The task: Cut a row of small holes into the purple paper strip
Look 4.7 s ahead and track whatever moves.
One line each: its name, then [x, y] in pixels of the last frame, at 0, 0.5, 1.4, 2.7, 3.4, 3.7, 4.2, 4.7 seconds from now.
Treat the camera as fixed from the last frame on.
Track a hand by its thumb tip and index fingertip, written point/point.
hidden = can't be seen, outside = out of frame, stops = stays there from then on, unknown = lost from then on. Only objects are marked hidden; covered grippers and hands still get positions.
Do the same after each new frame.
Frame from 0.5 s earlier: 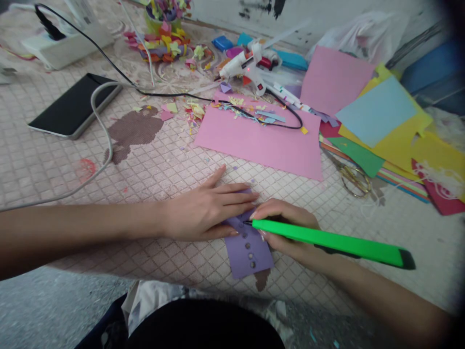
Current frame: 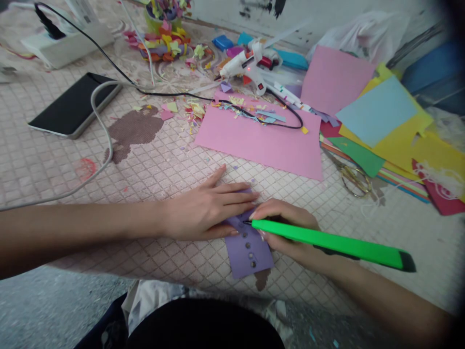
green utility knife: [331, 243] [343, 249] [332, 248] [333, 248] [336, 254] [343, 250] [337, 252] [335, 253]
left hand: [237, 230]/[259, 209] [239, 235]/[255, 209] [239, 238]/[256, 209] [241, 241]/[257, 208] [240, 241]/[256, 210] [240, 247]/[254, 209] [237, 245]/[257, 214] [236, 244]/[258, 214]

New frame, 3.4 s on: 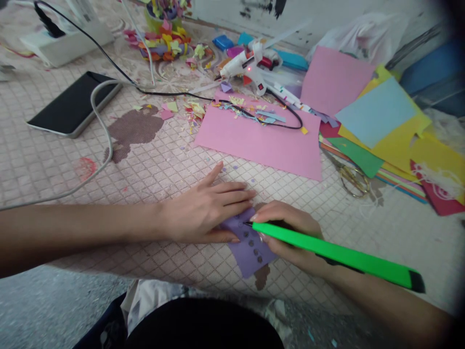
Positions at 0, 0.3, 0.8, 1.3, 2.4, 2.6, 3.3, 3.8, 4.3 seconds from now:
purple paper strip: [246, 238] [247, 238] [245, 238] [245, 238] [246, 235] [245, 235] [245, 236] [248, 236] [245, 226]
green utility knife: [336, 254] [342, 250] [336, 252] [334, 253] [338, 252] [338, 252] [337, 257] [352, 244] [352, 256]
left hand: [240, 241]/[256, 210] [240, 246]/[254, 209] [237, 245]/[257, 214] [236, 244]/[258, 214] [239, 250]/[250, 213] [241, 250]/[252, 215] [242, 249]/[252, 214] [238, 247]/[261, 215] [244, 249]/[252, 206]
right hand: [263, 231]/[256, 227] [265, 228]/[259, 224] [262, 228]/[254, 225] [262, 228]/[253, 225] [264, 228]/[256, 224] [262, 227]/[255, 224] [261, 228]/[252, 225] [273, 224]/[264, 220] [270, 230]/[259, 220]

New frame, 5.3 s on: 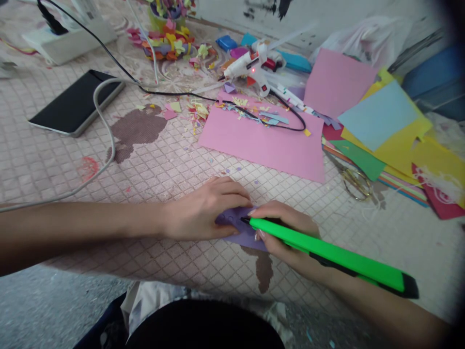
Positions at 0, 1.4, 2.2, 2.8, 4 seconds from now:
purple paper strip: [244, 228] [244, 229] [243, 228] [245, 228] [242, 217]
green utility knife: [331, 253] [333, 255] [331, 258] [351, 251] [356, 250]
left hand: [238, 230]/[254, 213] [240, 230]/[253, 214] [242, 229]/[254, 213] [235, 241]/[257, 211] [234, 242]/[250, 199]
right hand: [260, 227]/[250, 219] [263, 229]/[252, 222] [258, 229]/[249, 221] [273, 225]/[266, 214] [273, 222]/[266, 210]

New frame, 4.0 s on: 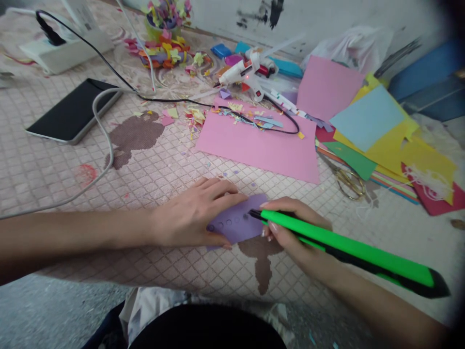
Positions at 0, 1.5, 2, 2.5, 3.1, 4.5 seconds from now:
green utility knife: [349, 248] [348, 244] [340, 249] [336, 249] stops
left hand: [233, 245]/[248, 201] [224, 249]/[246, 212] stops
right hand: [270, 223]/[264, 212] [270, 223]/[265, 215] [267, 223]/[258, 216] [267, 223]/[257, 217] [264, 224]/[254, 219] [264, 226]/[254, 220]

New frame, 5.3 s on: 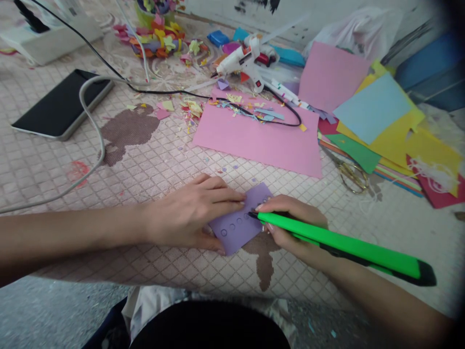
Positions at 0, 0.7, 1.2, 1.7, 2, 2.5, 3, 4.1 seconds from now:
green utility knife: [341, 244] [342, 244] [353, 240] [348, 245] [343, 246] [341, 245] [339, 248] [343, 245]
left hand: [226, 251]/[246, 210] [226, 249]/[246, 208] [234, 252]/[256, 205] [232, 246]/[248, 206] [232, 246]/[247, 206] [233, 246]/[248, 206] [233, 233]/[248, 207] [230, 242]/[250, 206]

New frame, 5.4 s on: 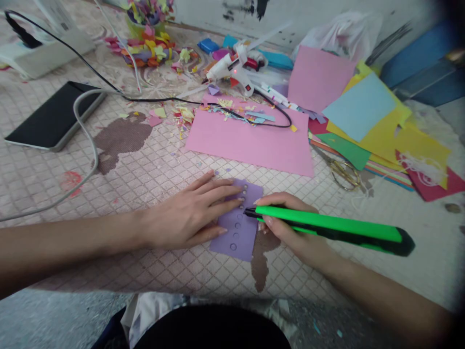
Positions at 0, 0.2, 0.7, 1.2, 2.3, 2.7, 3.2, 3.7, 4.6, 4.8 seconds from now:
green utility knife: [330, 226] [329, 224] [333, 235] [335, 241] [345, 240] [334, 234] [327, 211] [334, 209] [331, 244] [329, 243]
left hand: [225, 231]/[245, 205] [221, 222]/[246, 206] [228, 238]/[244, 203] [228, 244]/[243, 204] [222, 245]/[251, 204] [227, 247]/[249, 203] [228, 251]/[248, 199] [234, 243]/[250, 190] [232, 237]/[246, 196] [228, 227]/[246, 197]
right hand: [264, 217]/[257, 208] [264, 215]/[258, 206] [264, 220]/[255, 213] [261, 221]/[253, 214] [271, 221]/[262, 214] [264, 223]/[255, 214] [269, 214]/[260, 205] [277, 202]/[268, 186] [262, 222]/[253, 212] [263, 224]/[252, 212]

